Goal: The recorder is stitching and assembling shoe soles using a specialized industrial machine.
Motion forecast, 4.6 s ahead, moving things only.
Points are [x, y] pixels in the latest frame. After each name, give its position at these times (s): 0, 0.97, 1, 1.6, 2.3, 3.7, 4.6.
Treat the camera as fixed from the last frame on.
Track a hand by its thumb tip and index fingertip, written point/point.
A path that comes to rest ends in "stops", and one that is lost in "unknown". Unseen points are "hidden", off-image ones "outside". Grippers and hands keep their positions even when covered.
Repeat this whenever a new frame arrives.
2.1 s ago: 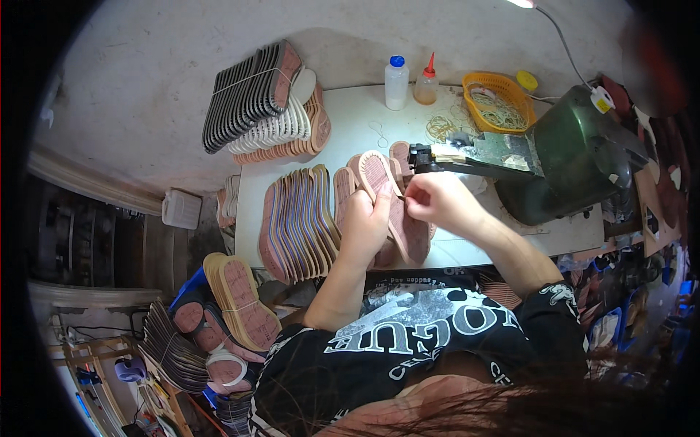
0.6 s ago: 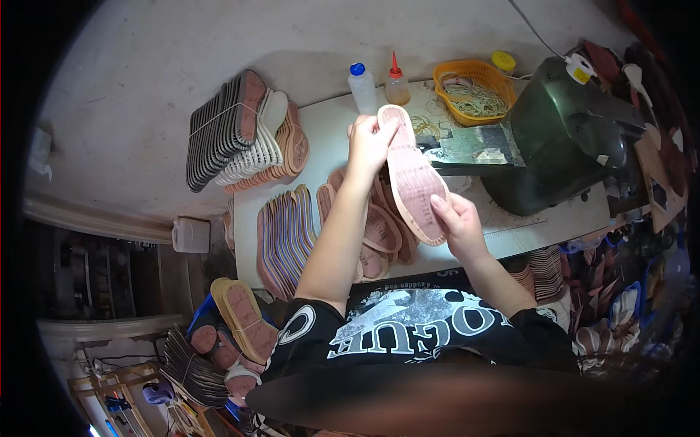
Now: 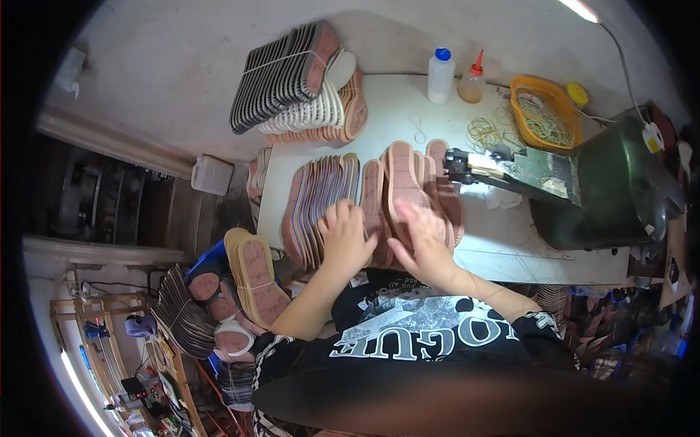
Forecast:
pink insole with tan edging: [405, 197] [398, 213] stops
pink insole with tan edging: hidden [391, 203] [390, 203] [394, 193] [444, 208] [473, 167] [457, 154]
pink insole with tan edging: hidden [376, 201] [375, 201] [311, 196] [342, 188] stops
left hand: [371, 229]/[360, 217] [387, 204]/[352, 176] [386, 205]/[353, 174] [335, 185]/[336, 168] [449, 200]/[446, 188] [474, 128]/[465, 129] [467, 151]/[458, 136]
right hand: [398, 238]/[402, 205] [408, 254]/[399, 226] [407, 255]/[398, 226] [456, 230]/[437, 208] [452, 226]/[440, 233] [470, 220]/[455, 216] [478, 176]/[455, 172]

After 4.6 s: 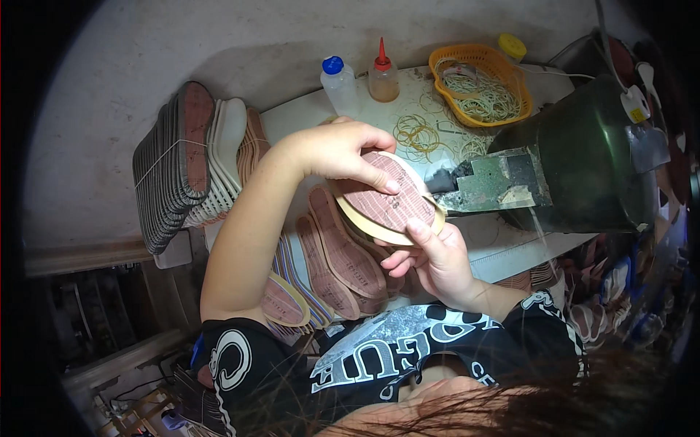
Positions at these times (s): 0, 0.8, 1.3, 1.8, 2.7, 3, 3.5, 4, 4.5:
pink insole with tan edging: [383, 197] [371, 276] [417, 266] [414, 243] [394, 194] [391, 200] [349, 246] [373, 285] [428, 253]
left hand: [393, 189]/[379, 167] [403, 210]/[378, 227] [414, 220]/[390, 227] [399, 176]/[376, 189] [398, 190]/[384, 161] [393, 192]/[381, 174] [389, 209]/[370, 202] [398, 215]/[390, 228] [418, 192]/[390, 224]
right hand: [415, 222]/[388, 218] [424, 228]/[404, 229] [422, 234]/[406, 233] [424, 277]/[409, 279] [416, 230]/[397, 222] [425, 219]/[399, 221] [432, 199]/[404, 203] [437, 207]/[414, 211] [450, 278]/[436, 275]

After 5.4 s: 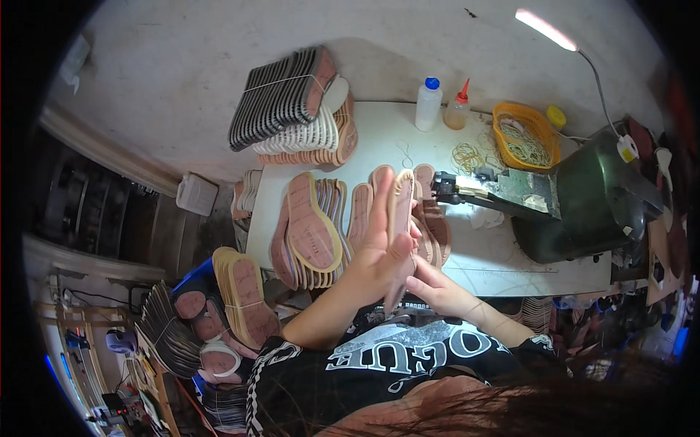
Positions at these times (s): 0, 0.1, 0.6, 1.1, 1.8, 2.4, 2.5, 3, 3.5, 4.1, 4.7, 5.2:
pink insole with tan edging: [400, 229] [400, 239] [379, 203] [368, 220] stops
pink insole with tan edging: [312, 222] [312, 222] [313, 223] [358, 204] [425, 239] [429, 201] [441, 199] [459, 188] [455, 182] [443, 169] [430, 214] [459, 216]
left hand: [406, 234]/[384, 177] [413, 257]/[376, 188] [335, 239]/[291, 213] [376, 242]/[316, 208] [427, 228]/[429, 218] [437, 181]/[427, 164] [444, 169]/[436, 157] [460, 151]/[435, 142] [467, 128]/[446, 118] [458, 174]/[448, 163] [461, 188]/[429, 197] [461, 195]/[448, 200]
right hand: [407, 281]/[391, 261] [403, 289]/[387, 263] [395, 248]/[397, 212] [387, 275]/[382, 259] [428, 250]/[423, 263] [434, 262]/[424, 253] [446, 249]/[435, 241] [458, 235]/[443, 231] [461, 202]/[441, 200] [468, 189]/[447, 191] [466, 201]/[449, 203] [473, 204]/[459, 208]

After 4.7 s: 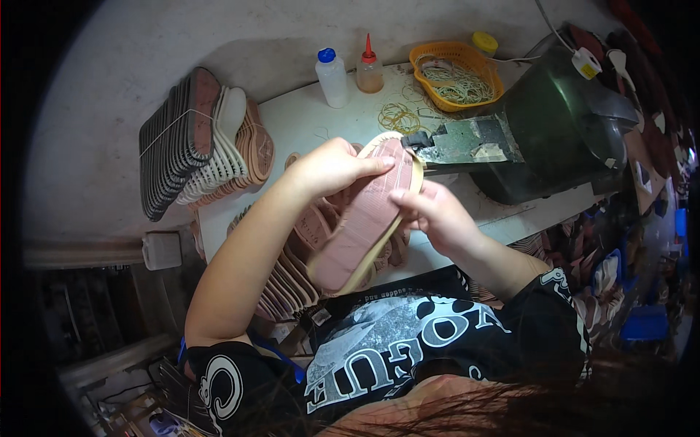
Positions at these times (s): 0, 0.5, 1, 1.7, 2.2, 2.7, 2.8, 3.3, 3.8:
pink insole with tan edging: [366, 213] [400, 203] [396, 182] [386, 160] [379, 152] [336, 185] [331, 206] [418, 221] [404, 182]
left hand: [394, 168]/[363, 187] [396, 178]/[384, 185] [380, 143]/[369, 158] [390, 159]/[386, 144] [385, 153]/[371, 137] [383, 168]/[356, 169] [386, 175]/[353, 179] [402, 165]/[379, 200] [385, 121]/[361, 155]
right hand: [404, 182]/[386, 188] [414, 181]/[401, 188] [417, 227]/[407, 234] [408, 171]/[391, 181] [405, 171]/[385, 183] [410, 166]/[388, 181] [410, 164]/[389, 181] [414, 181]/[401, 186] [422, 192]/[405, 194]

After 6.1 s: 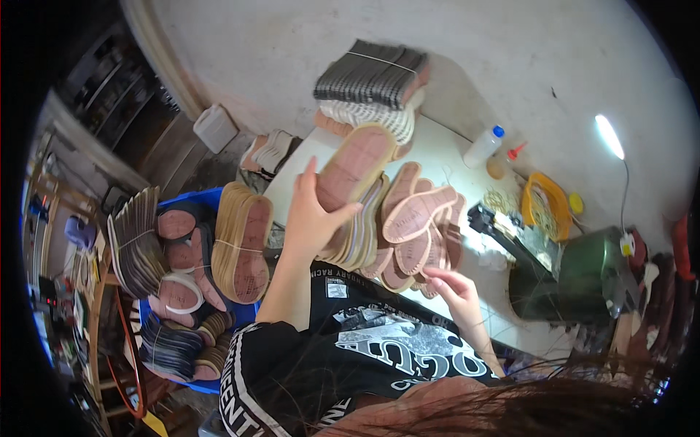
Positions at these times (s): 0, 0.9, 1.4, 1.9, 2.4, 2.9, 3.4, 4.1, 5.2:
pink insole with tan edging: [352, 172] [450, 241] [448, 244] [460, 218] [482, 225] [476, 208] [480, 195] [461, 221] [481, 215]
left hand: [358, 211]/[314, 162] [442, 245]/[436, 250] [462, 254]/[460, 226] [474, 196]/[470, 183] [495, 191]/[485, 191] [489, 172]/[474, 178] [494, 188]/[491, 174] [470, 232]/[463, 192] [499, 196]/[494, 176]
right hand: [433, 282]/[429, 269] [444, 267]/[438, 278] [444, 282]/[436, 282] [454, 278]/[446, 273] [479, 270]/[468, 263] [475, 245]/[453, 242] [458, 257]/[453, 238] [479, 253]/[478, 253] [484, 233]/[474, 219]

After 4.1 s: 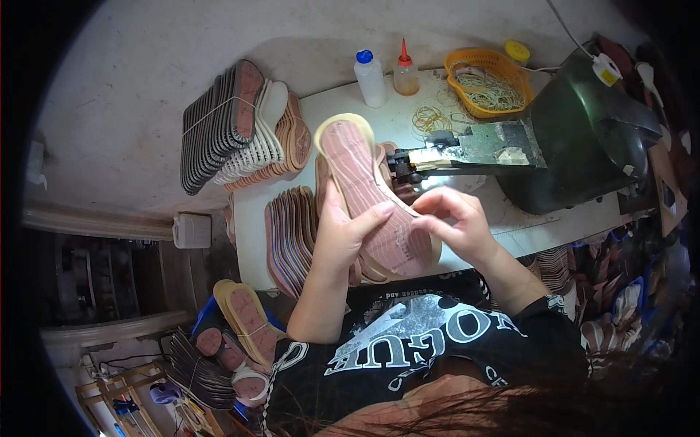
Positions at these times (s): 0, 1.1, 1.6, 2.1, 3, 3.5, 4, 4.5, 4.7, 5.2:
pink insole with tan edging: [375, 199] [405, 162] [400, 159] [382, 161] [420, 208] [418, 186] [411, 154] [414, 151] [411, 153] [400, 158]
left hand: [389, 206]/[360, 163] [413, 123]/[399, 101] [412, 150]/[400, 144] [398, 146]/[378, 150] [419, 172]/[405, 202] [412, 152]/[393, 168] [404, 116]/[378, 132] [409, 150]/[419, 133] [410, 148]/[412, 137] [403, 152]/[395, 141]
right hand: [420, 214]/[421, 212] [416, 184]/[399, 173] [417, 178]/[397, 179] [426, 158]/[401, 166] [427, 213]/[418, 207] [427, 248]/[420, 247] [424, 194]/[413, 195] [421, 167]/[407, 172] [423, 163]/[406, 168] [429, 158]/[410, 165]

